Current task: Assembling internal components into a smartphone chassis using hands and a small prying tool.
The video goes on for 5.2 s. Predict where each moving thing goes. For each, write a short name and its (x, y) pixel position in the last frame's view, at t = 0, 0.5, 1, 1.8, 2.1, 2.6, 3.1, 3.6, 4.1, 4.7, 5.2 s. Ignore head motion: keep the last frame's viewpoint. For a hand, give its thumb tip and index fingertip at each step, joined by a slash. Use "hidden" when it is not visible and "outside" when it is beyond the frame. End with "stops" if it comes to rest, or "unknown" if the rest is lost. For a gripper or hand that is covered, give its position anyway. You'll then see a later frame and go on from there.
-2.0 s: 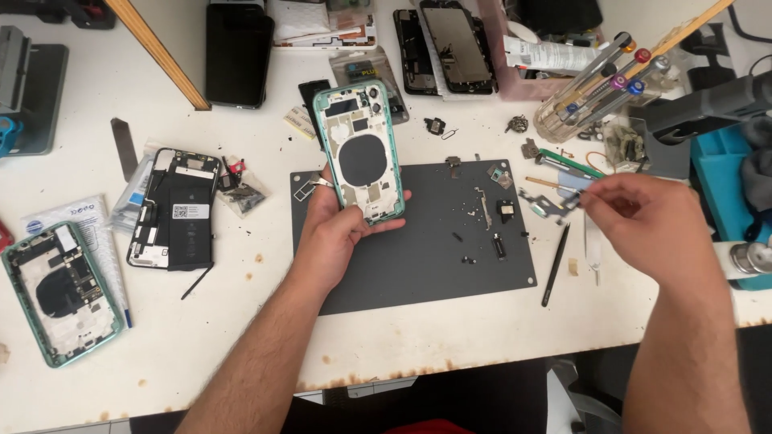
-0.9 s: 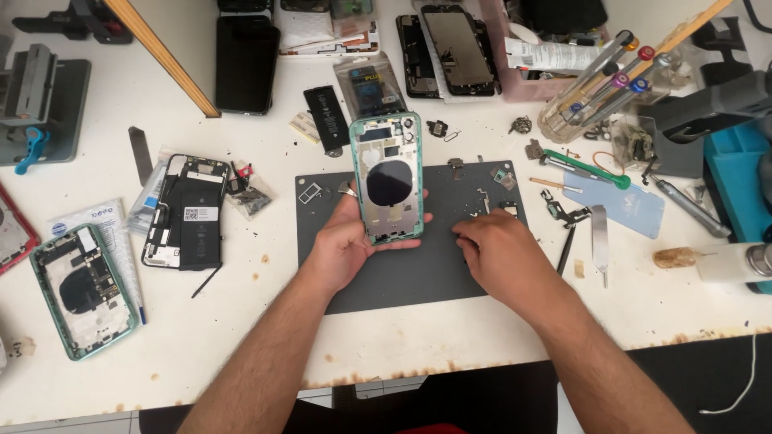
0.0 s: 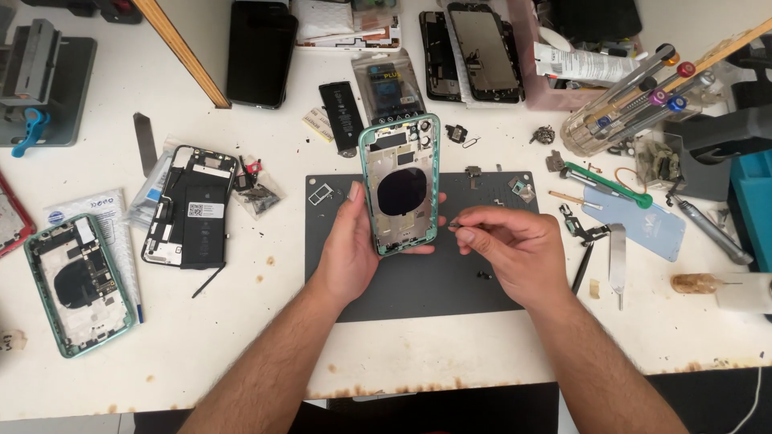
tiny black phone component: (454, 225) (459, 229) (463, 230) (466, 232) (465, 231) (469, 229) (472, 226) (476, 240) (476, 240) (425, 244) (418, 246)
left hand: (359, 186)/(412, 166) (366, 183)/(425, 177) (367, 185)/(426, 179) (367, 186)/(428, 179) (366, 186)/(427, 180) (368, 186)/(427, 179) (370, 185)/(426, 179) (367, 184)/(427, 179) (368, 183)/(428, 179) (376, 189)/(418, 168) (379, 198)/(409, 165)
right hand: (462, 233)/(462, 222) (468, 235)/(463, 226) (468, 239)/(472, 226) (467, 238)/(478, 218) (468, 235)/(473, 219) (478, 231)/(462, 221) (469, 235)/(471, 218) (481, 248)/(481, 235) (484, 245)/(480, 235) (432, 247)/(430, 243) (431, 246)/(427, 241)

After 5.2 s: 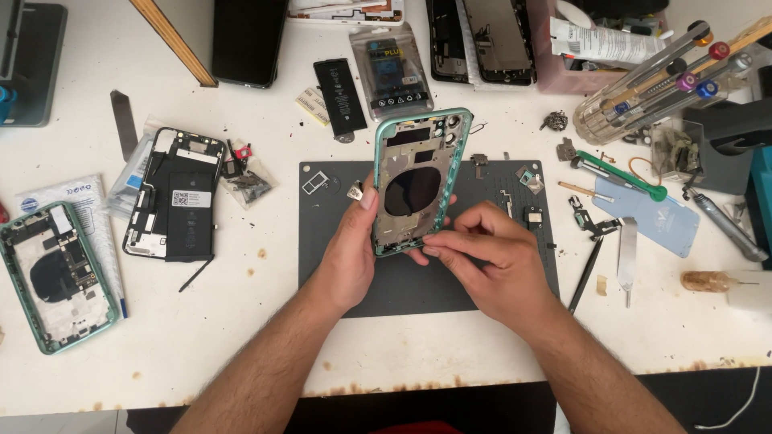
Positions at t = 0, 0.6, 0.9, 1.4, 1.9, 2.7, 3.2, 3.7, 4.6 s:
teal phone chassis: (415, 184) (430, 207) (433, 219) (435, 218) (415, 196) (408, 188) (408, 186) (407, 177) (406, 174)
tiny black phone component: (419, 244) (458, 252) (448, 254) (433, 258) (418, 261) (414, 251) (412, 252) hidden hidden
left hand: (377, 192)/(411, 155) (366, 218)/(416, 207) (368, 233)/(427, 282) (365, 227)/(423, 279) (358, 199)/(424, 277) (356, 187)/(438, 208) (356, 184)/(439, 207) (427, 244)/(444, 211) (425, 245)/(447, 211)
right hand: (433, 244)/(429, 239) (464, 254)/(463, 245) (460, 269)/(461, 255) (451, 268)/(450, 254) (433, 264)/(427, 251) (428, 262)/(424, 246) (431, 260)/(423, 249) (432, 258)/(433, 248) (433, 259)/(437, 246)

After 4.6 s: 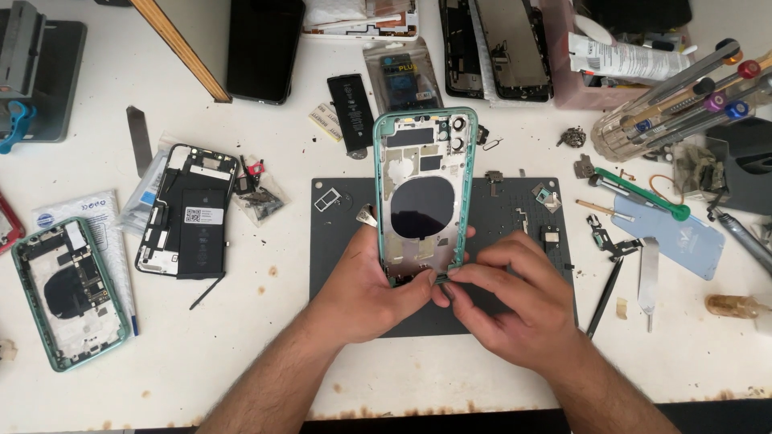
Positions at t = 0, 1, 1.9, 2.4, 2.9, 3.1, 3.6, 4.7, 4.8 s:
teal phone chassis: (422, 198) (432, 205) (439, 209) (445, 215) (436, 207) stops
left hand: (441, 271)/(464, 235) (446, 276)/(468, 254) (444, 276)/(464, 241) (444, 274)/(452, 231) (443, 276)/(469, 244) (444, 274)/(470, 243) (441, 271)/(463, 240) (443, 269)/(451, 237) (443, 269)/(461, 241)

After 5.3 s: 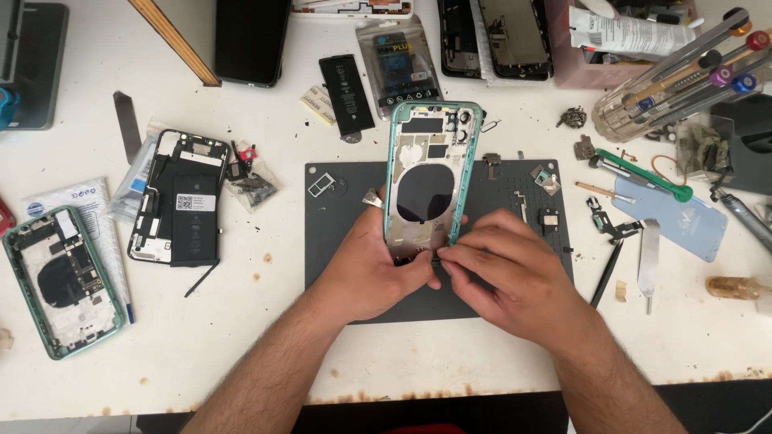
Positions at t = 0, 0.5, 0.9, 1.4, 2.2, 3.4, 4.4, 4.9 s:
left hand: (438, 251)/(453, 225) (440, 251)/(453, 218) (439, 251)/(458, 217) (438, 250)/(456, 217) (436, 255)/(455, 232) (436, 258)/(440, 222) (404, 203)/(398, 258) (381, 185)/(419, 220)

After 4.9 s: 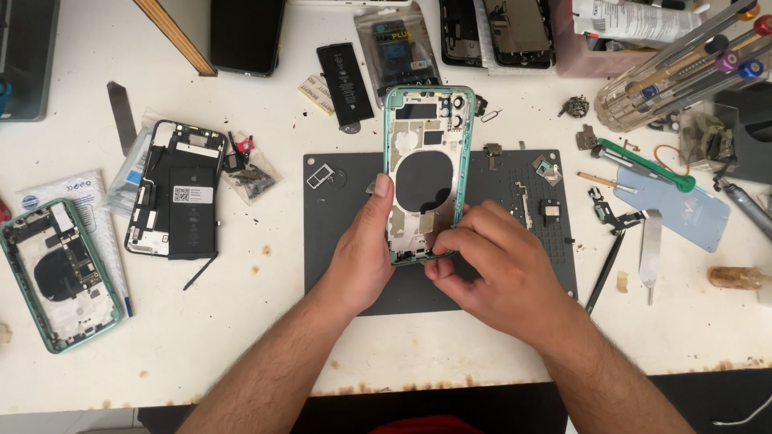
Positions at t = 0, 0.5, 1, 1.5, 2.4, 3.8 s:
teal phone chassis: (426, 175) (430, 179) (420, 187) (441, 203) (403, 168) (395, 180)
left hand: (382, 176)/(420, 211) (387, 180)/(402, 232) (357, 217)/(449, 228) (370, 236)/(452, 220) (353, 177)/(425, 163) (360, 194)/(425, 163)
right hand: (435, 247)/(442, 252) (432, 251)/(442, 260) (441, 258)/(455, 250) (450, 255)/(464, 244) (440, 256)/(446, 239) (517, 232)/(519, 210)

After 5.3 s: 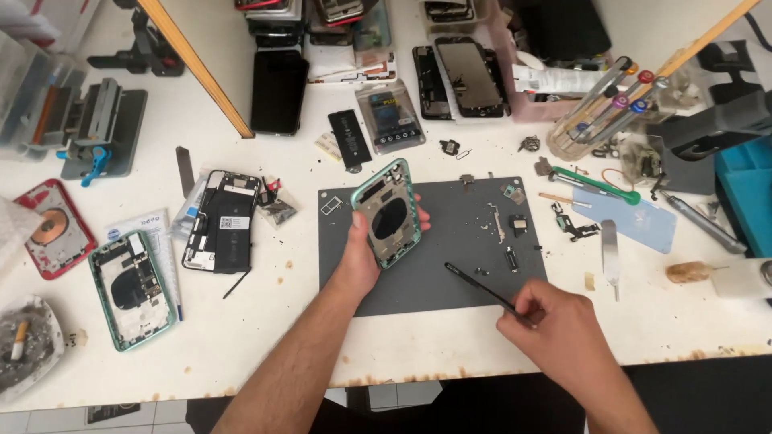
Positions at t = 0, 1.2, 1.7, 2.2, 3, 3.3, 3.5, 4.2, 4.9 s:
teal phone chassis: (387, 215) (406, 209) stops
black spudger prying tool: (489, 293) (472, 263) (467, 263) (463, 262) (457, 264) (454, 266) (454, 267) (460, 263) (457, 261)
left hand: (358, 215)/(417, 200) (396, 183)/(442, 217) (391, 170)/(439, 202) (384, 177)/(443, 217) stops
right hand: (509, 321)/(524, 325) (438, 267)/(438, 255) (437, 264)/(436, 252) (432, 262)/(428, 252) stops

